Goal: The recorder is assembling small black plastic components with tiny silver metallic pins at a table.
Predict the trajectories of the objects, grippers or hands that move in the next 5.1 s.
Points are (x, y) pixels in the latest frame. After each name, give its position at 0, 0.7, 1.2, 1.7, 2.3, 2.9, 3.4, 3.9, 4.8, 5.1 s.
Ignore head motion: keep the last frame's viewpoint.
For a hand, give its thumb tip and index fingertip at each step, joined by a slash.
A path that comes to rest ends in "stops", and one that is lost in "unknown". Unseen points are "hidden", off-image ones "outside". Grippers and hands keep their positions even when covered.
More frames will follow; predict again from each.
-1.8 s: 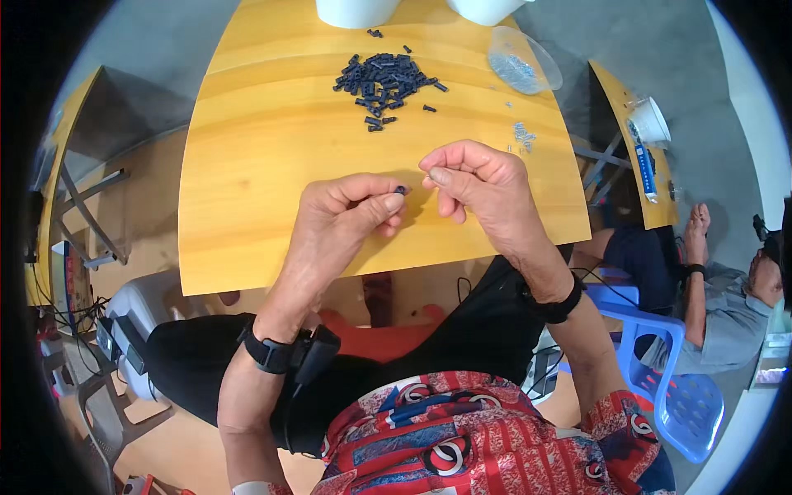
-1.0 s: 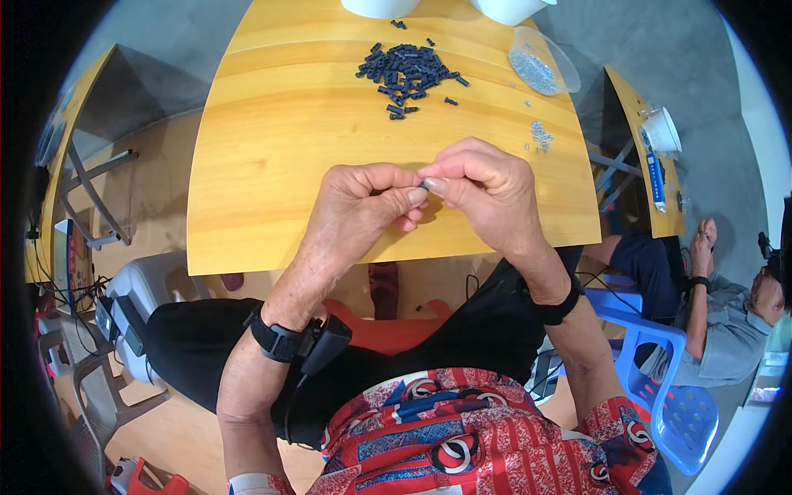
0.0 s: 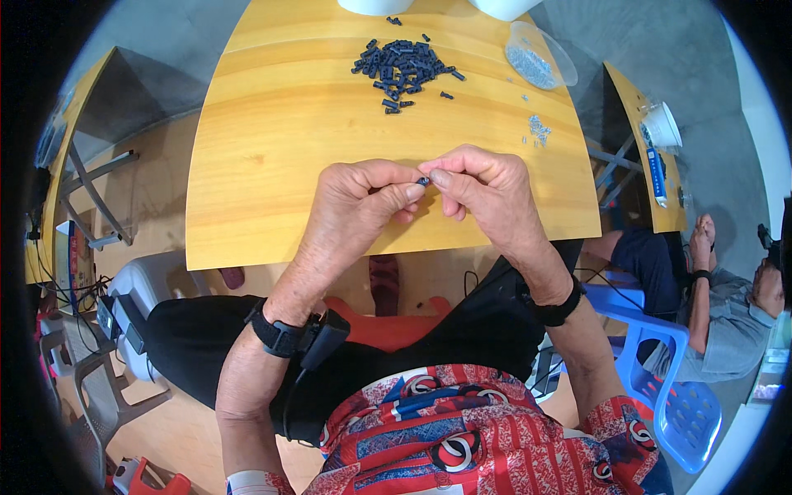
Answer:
black plastic housing: (390, 104) (390, 104) (390, 104) (390, 104) (390, 104) (390, 104) (390, 104) (405, 120) (435, 155) (432, 160)
right hand: (434, 178)/(423, 176) (426, 184)/(425, 188) (432, 185)/(424, 186) (424, 187)/(420, 188) (431, 186)/(422, 186) (425, 186)/(423, 186) (418, 111)/(414, 101) (396, 97)/(396, 94) (443, 147)/(424, 146) (442, 152)/(423, 152)

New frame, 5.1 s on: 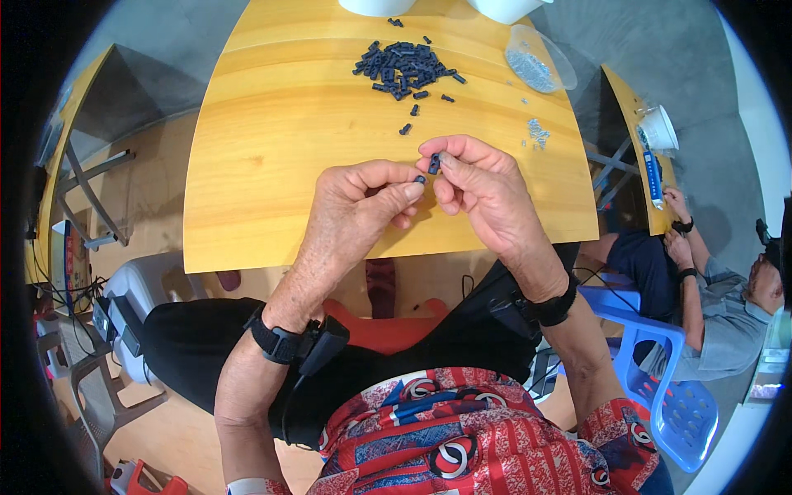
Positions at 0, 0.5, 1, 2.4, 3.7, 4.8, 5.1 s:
black plastic housing: (434, 163) (436, 152) hidden (442, 132) stops
small black plastic plunger: (405, 129) (405, 129) (405, 130) (424, 177) hidden hidden (413, 182)
right hand: (444, 156)/(425, 155) (435, 147)/(427, 143) (420, 136)/(415, 122) (433, 170)/(425, 165) (429, 165)/(426, 170) (428, 173)/(436, 176) (428, 165)/(428, 168)

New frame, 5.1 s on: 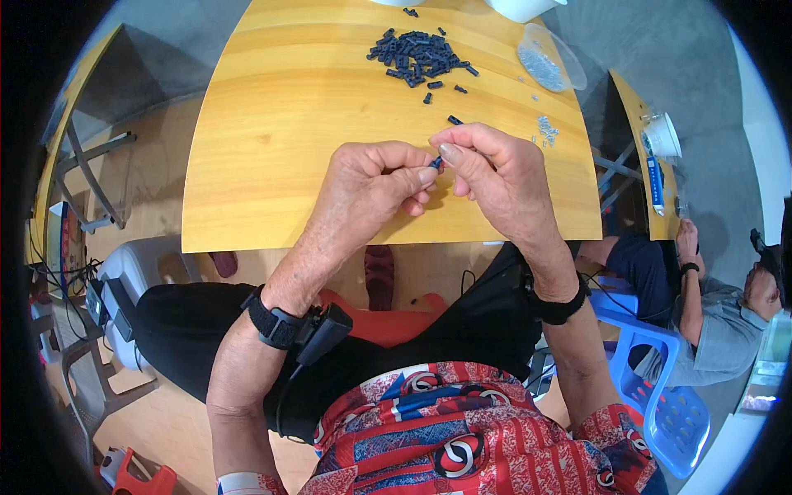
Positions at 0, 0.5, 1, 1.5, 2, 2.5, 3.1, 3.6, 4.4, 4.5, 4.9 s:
black plastic housing: (434, 165) (435, 164) (437, 165) (438, 161) (435, 157) (439, 160) (434, 174) (438, 167) (442, 181) (443, 183) (444, 189)
left hand: (427, 170)/(434, 178) (430, 170)/(436, 178) (430, 171)/(436, 177) (430, 169)/(437, 176) (430, 167)/(435, 172) (432, 167)/(438, 170) (429, 180)/(435, 183) (430, 179)/(438, 177) (444, 194)/(453, 207) stops
right hand: (443, 152)/(442, 155) (441, 153)/(444, 154) (448, 154)/(454, 154) (446, 155)/(448, 154) (454, 162)/(458, 141) (437, 195)/(455, 144) (437, 198)/(453, 178) (442, 185)/(465, 176) (439, 227)/(467, 207) (436, 229)/(464, 205) (438, 221)/(471, 212)

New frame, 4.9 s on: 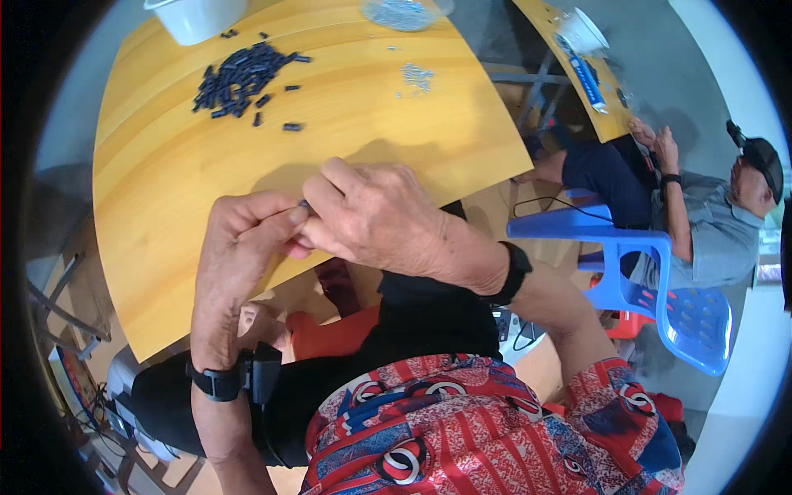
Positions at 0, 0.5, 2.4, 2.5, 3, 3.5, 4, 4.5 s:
black plastic housing: (304, 205) (561, 137) (319, 78) (320, 79) (322, 89) stops
black plastic housing: (292, 126) (292, 126) (292, 126) (292, 126) (292, 126) (292, 126) (292, 126) (286, 172)
small black plastic plunger: (292, 88) (292, 88) (292, 88) (292, 88) (292, 88) (296, 87) (301, 104) (306, 95)
right hand: (312, 240)/(341, 216) (542, 155)/(545, 129) (333, 82)/(339, 73) (333, 84)/(340, 75) (324, 82)/(329, 70) (311, 85)/(316, 81) (311, 110)/(317, 101) (306, 169)/(308, 156)

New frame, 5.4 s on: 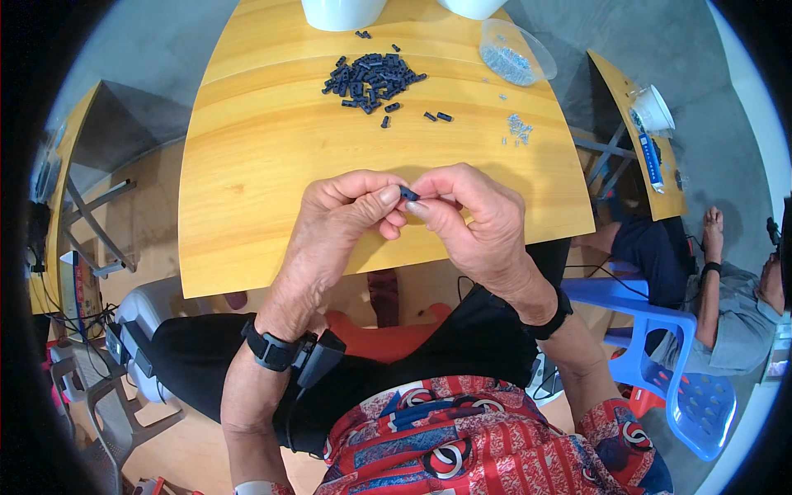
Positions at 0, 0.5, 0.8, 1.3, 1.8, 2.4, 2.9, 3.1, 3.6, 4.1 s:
black plastic housing: (408, 193) (399, 208) (404, 211) (406, 207) (411, 210) (416, 205) (417, 202) (417, 200) (416, 197) hidden
tiny silver pin: hidden hidden hidden hidden hidden (453, 182) (427, 193) (416, 198) (415, 195) hidden
left hand: (392, 193)/(403, 192) (392, 199)/(404, 202) (396, 207)/(405, 205) (404, 210)/(408, 208) (407, 213)/(411, 211) (409, 209)/(415, 204) (409, 208)/(416, 205) (409, 207)/(416, 203) (407, 205)/(415, 201) (400, 196)/(408, 190)
right hand: (416, 207)/(422, 193) (413, 213)/(409, 191) (418, 215)/(405, 192) (516, 143)/(520, 141) (503, 146)/(509, 146) (459, 179)/(443, 179) (425, 193)/(415, 190) (423, 196)/(415, 190) (424, 200)/(411, 193) (420, 205)/(405, 184)

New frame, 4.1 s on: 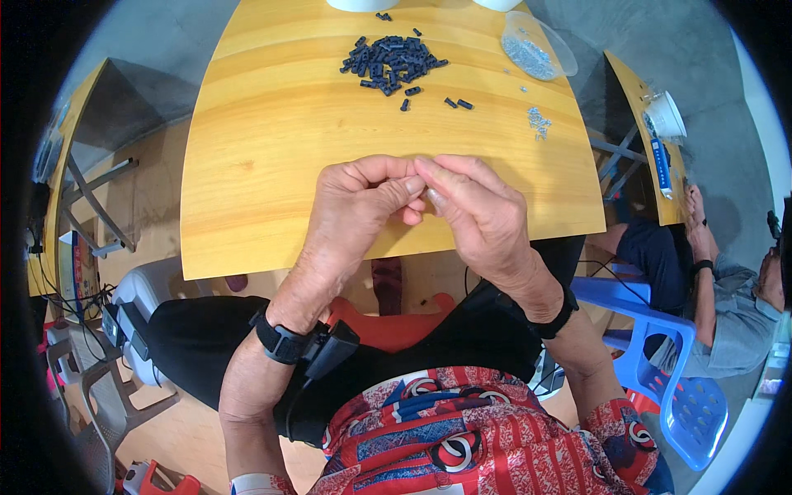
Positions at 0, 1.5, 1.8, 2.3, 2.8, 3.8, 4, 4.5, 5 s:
small black plastic plunger: (450, 103) (450, 103) (450, 103) (450, 103) (446, 121) (432, 170) (429, 172) (433, 170) hidden
right hand: (439, 192)/(425, 169) (485, 107)/(481, 100) (477, 108)/(475, 98) (472, 112)/(474, 103) (448, 113)/(447, 105) (441, 161)/(434, 158) stops

